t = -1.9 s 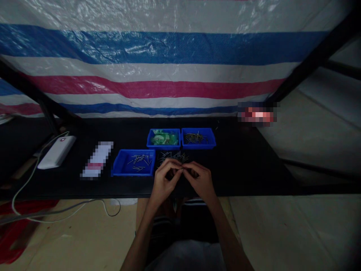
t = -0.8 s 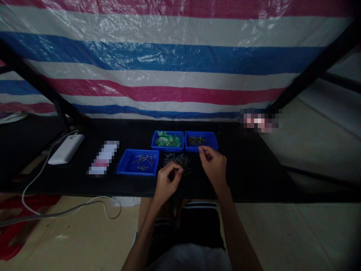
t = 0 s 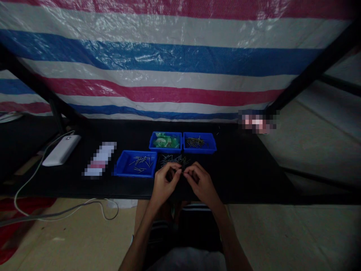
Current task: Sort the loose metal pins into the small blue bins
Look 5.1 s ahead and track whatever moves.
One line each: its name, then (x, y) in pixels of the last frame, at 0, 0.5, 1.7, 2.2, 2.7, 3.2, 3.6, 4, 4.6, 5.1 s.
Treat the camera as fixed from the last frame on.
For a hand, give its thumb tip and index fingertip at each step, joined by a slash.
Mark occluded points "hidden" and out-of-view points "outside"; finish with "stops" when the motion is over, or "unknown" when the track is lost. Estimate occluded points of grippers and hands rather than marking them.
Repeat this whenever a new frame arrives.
thin metal pin: (183, 172) (180, 170) (183, 171) (183, 171) (182, 170) (183, 170) (183, 171) (182, 171) (182, 170) (193, 153)
right hand: (186, 173)/(185, 174) (182, 172)/(179, 171) (183, 172)/(181, 171) (183, 173)/(180, 171) (183, 172)/(181, 172) (184, 173)/(181, 172) (184, 173)/(183, 173) (183, 173)/(182, 172) (183, 173)/(181, 171) (192, 158)/(190, 159)

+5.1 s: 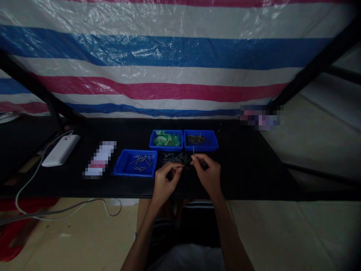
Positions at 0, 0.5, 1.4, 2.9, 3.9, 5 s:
thin metal pin: hidden hidden (188, 164) (179, 166) stops
right hand: (193, 157)/(191, 158) (193, 161)/(192, 160) (190, 165)/(190, 164) (182, 169)/(180, 167) stops

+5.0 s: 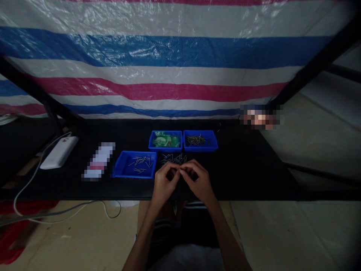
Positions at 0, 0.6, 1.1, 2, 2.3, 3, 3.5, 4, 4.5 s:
right hand: (182, 171)/(180, 169) (182, 171)/(180, 169) (182, 171)/(181, 169) (198, 153)/(196, 151) (186, 179)/(186, 173) (189, 169)/(188, 170) (182, 170)/(180, 167) stops

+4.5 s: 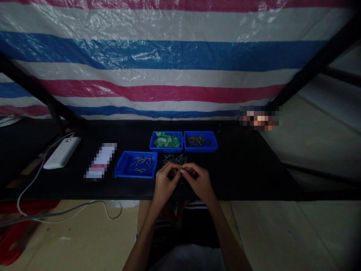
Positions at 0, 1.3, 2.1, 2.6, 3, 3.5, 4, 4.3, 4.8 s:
thin metal pin: (180, 169) (181, 169) (186, 162) hidden hidden hidden hidden hidden hidden
right hand: (182, 171)/(181, 170) (183, 171)/(181, 170) (189, 166)/(188, 166) (203, 138)/(210, 130) (190, 167)/(188, 164) (187, 167)/(185, 165) (182, 170)/(179, 167) (183, 170)/(181, 168) (183, 171)/(182, 170)

